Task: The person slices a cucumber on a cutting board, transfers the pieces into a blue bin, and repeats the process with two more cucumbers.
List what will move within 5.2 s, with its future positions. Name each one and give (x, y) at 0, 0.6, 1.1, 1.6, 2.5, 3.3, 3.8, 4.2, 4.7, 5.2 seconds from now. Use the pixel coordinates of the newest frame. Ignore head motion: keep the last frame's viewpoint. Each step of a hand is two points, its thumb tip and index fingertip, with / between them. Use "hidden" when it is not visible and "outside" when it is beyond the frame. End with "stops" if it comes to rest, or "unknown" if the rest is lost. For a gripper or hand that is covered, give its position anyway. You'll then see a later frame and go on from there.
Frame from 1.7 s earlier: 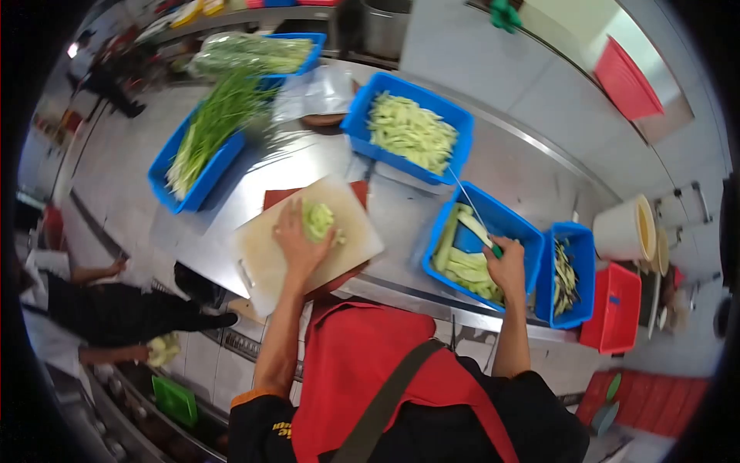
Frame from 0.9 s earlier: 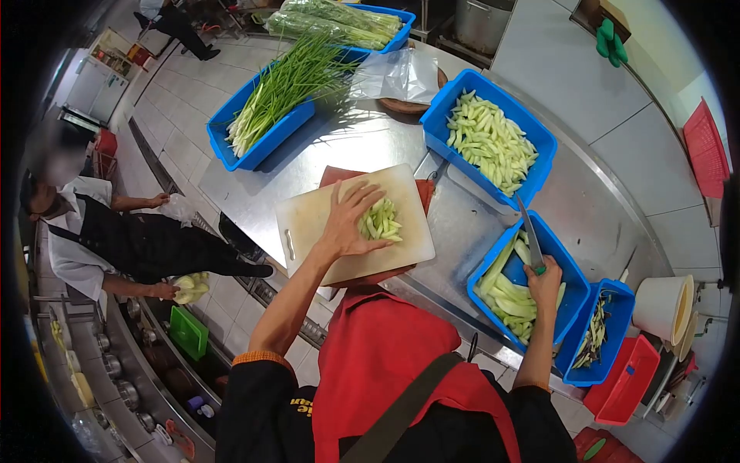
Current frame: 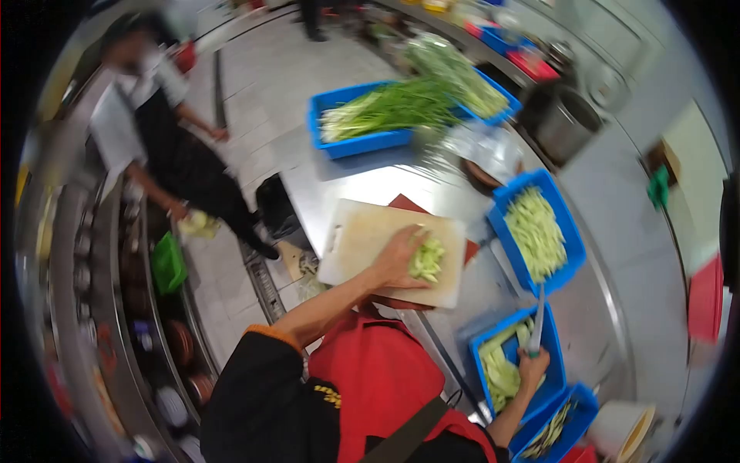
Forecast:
green-handled knife: (538, 325) (561, 310) (463, 276) (454, 301) (475, 289) (409, 246) (457, 317) (438, 270) (415, 270) (411, 299)
pile of cucumber slices: (427, 258) (410, 248) stops
long peeled cucumber strip: (524, 337) (519, 325) (427, 276) (387, 286) (370, 264) stops
left hand: (429, 284)/(429, 231) (445, 297)/(441, 247) (395, 314)/(404, 303) (346, 282)/(353, 274) (352, 252)/(341, 235) (352, 253)/(342, 239) (352, 253)/(344, 240) (352, 253)/(344, 240) (368, 265)/(331, 241) (386, 275)/(338, 239)
right hand: (519, 350)/(529, 348) (511, 328)/(525, 323) (419, 275)/(431, 265) (421, 310)/(431, 309) (448, 292)/(449, 288) (419, 233)/(358, 245) (456, 320)/(443, 320) (441, 278)/(416, 274) (414, 288)/(401, 278) (425, 332)/(424, 304)

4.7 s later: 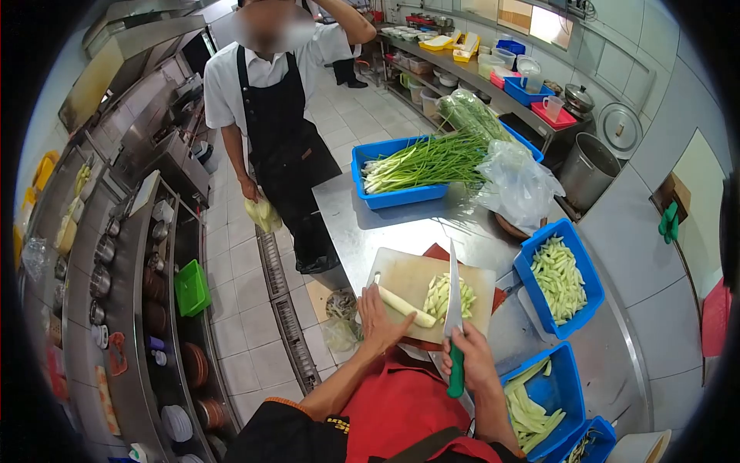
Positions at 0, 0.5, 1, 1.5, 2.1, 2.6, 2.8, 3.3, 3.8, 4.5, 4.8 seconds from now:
green-handled knife: (454, 313) (445, 340) (447, 342) (449, 337) (443, 332) (460, 325) (457, 331) (446, 342) (446, 350) (438, 344) (433, 340)
left hand: (405, 309)/(372, 285) (422, 319)/(378, 284) (404, 336)/(383, 289) (419, 338)/(424, 332) (405, 339)/(404, 333) (313, 396)/(299, 381) (318, 360)/(295, 337) (417, 318)/(379, 282) (421, 329)/(379, 289) stops
right hand: (453, 328)/(441, 319) (457, 370)/(457, 345) (463, 372)/(460, 347) (464, 364)/(463, 341) (457, 353)/(456, 334) (468, 348)/(470, 331) (470, 348)/(472, 331) (464, 375)/(460, 346) (464, 380)/(458, 351) (453, 378)/(445, 344) (447, 373)/(443, 335)

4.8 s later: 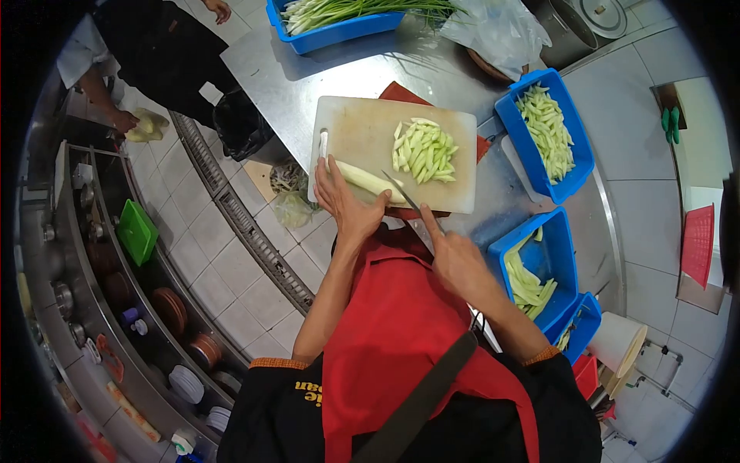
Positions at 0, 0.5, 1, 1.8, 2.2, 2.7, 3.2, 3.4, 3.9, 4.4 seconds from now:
green-handled knife: (416, 210) (397, 199) (381, 166) (373, 160) (373, 165) (377, 187) (373, 183) (366, 172) stops
long peeled cucumber strip: (370, 182) (366, 182) (361, 180) stops
left hand: (388, 193)/(329, 156) (381, 191)/(328, 156) (376, 189)/(330, 159) (366, 182)/(332, 158) (365, 184)/(336, 161) (365, 183)/(342, 162) (361, 180)/(345, 163) (355, 179)/(344, 163) (355, 181)/(345, 169) (352, 180)/(347, 170)
right hand: (440, 250)/(429, 202) (414, 248)/(409, 205) (398, 218)/(397, 174) (392, 212)/(388, 164) (393, 218)/(389, 169) (395, 236)/(390, 187) (390, 234)/(387, 190) (385, 220)/(381, 171) stops

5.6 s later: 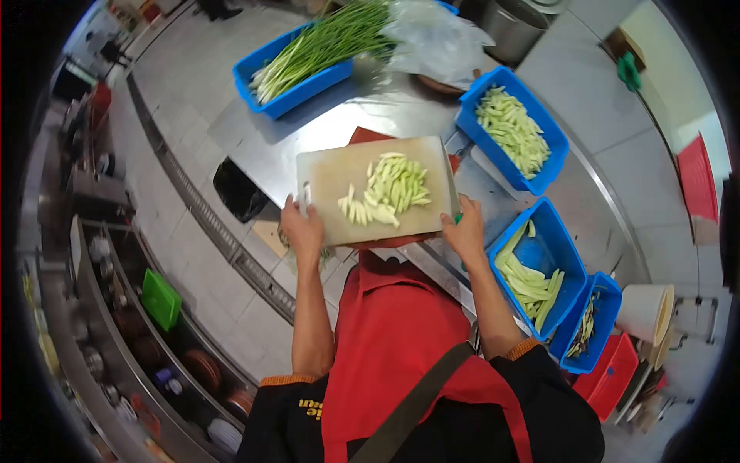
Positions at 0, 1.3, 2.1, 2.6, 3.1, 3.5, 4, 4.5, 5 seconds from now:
green-handled knife: (452, 191) (524, 155) (558, 224) (536, 216) (515, 192) (412, 192) (411, 223) (407, 225) (389, 206)
white cutting board: (376, 191) (487, 103) (381, 168) (376, 191) stops
pile of cucumber slices: (397, 183) (521, 120) hidden hidden hidden hidden hidden hidden hidden
small cucumber piece: (532, 228) (532, 228) (532, 228) (510, 221) (475, 211) (386, 204) (378, 202) stops
left hand: (307, 205)/(291, 196) (513, 85)/(491, 60) (278, 169)/(284, 145) (287, 183)/(271, 170) (450, 220)/(451, 201) (390, 201)/(387, 191) (379, 205)/(377, 200) stops
right hand: (445, 215)/(454, 199) (529, 160)/(521, 145) (553, 246)/(558, 235) (533, 242)/(536, 232) (481, 220)/(487, 204) (419, 221)/(424, 199) (442, 256)/(429, 226) (440, 267)/(424, 225) (414, 240)/(404, 198)

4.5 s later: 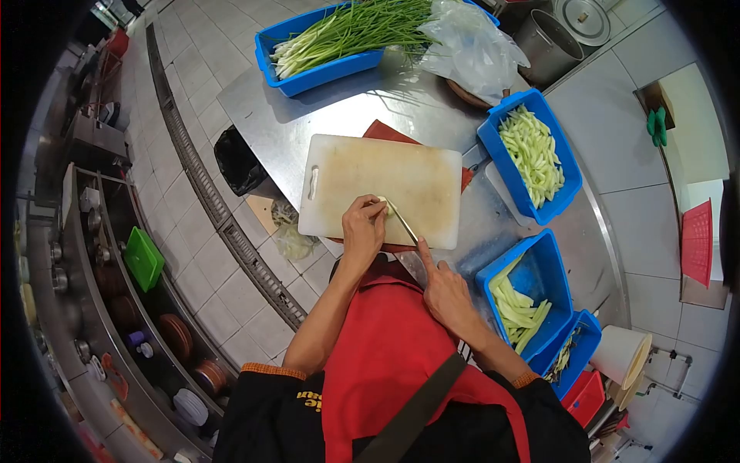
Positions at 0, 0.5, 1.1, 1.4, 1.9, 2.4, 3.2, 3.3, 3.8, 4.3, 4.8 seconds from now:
green-handled knife: (410, 234) (396, 211) (400, 225) (394, 214) (458, 264) (496, 255) (540, 274) (552, 283) (544, 282) (541, 273) (552, 283)
small cucumber piece: (386, 207) (385, 206) (388, 205) (390, 205) (396, 206) (388, 204) (392, 204) (392, 204) (366, 189) (379, 210) (445, 173)
left hand: (385, 209)/(385, 202) (383, 209)/(383, 202) (381, 208)/(381, 203) (383, 209)/(380, 203) (395, 211)/(400, 196) (382, 207)/(395, 195) (388, 211)/(398, 203) (390, 209)/(397, 203) (371, 194)/(376, 184) (373, 214)/(385, 207) (462, 186)/(461, 178)
right hand: (436, 281)/(427, 238) (415, 250)/(412, 206) (422, 276)/(418, 227) (412, 259)/(408, 219) (475, 290)/(467, 260) (506, 284)/(510, 258) (541, 299)/(550, 278) (550, 304)/(563, 283) (539, 302)/(552, 284) (534, 294)/(551, 276) (536, 291)/(548, 285)

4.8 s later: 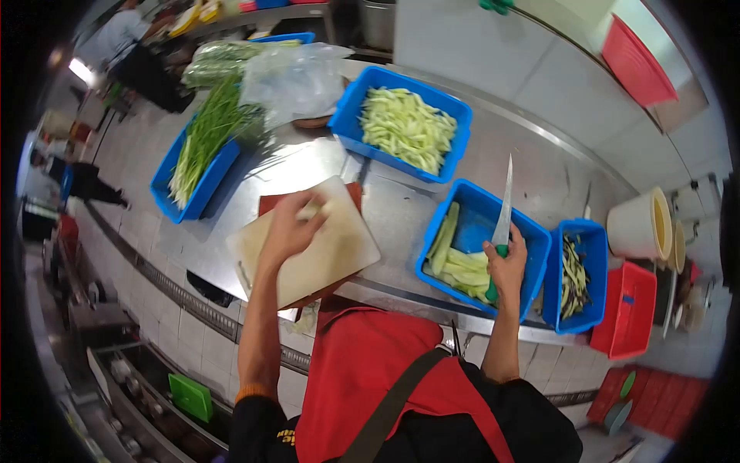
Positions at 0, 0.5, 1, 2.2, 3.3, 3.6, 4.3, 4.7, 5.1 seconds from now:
green-handled knife: (504, 222) (461, 211) (472, 257) (400, 241) (470, 221) (487, 216) stops
long peeled cucumber strip: (444, 237) (446, 244) (461, 233) (309, 250) stops
blue bin of pale vegetable slices: hidden (55, 228) (55, 228) (55, 228) (55, 228) (55, 228) (256, 196) (326, 188) (528, 110)
left hand: (326, 212)/(324, 206) (356, 205)/(344, 173) (297, 284)/(292, 266) (252, 266)/(226, 262) (228, 270)/(215, 266) (236, 277)/(225, 273) (252, 240)/(256, 236) (303, 253)/(307, 240) (316, 238)/(295, 211)
right hand: (484, 244)/(498, 228) (449, 237)/(461, 225) (462, 228)/(469, 222) (412, 248)/(417, 229) (430, 160)/(446, 135) (384, 133)/(401, 113) (414, 162)/(415, 146) (400, 226)/(411, 190) (595, 181)/(594, 174)

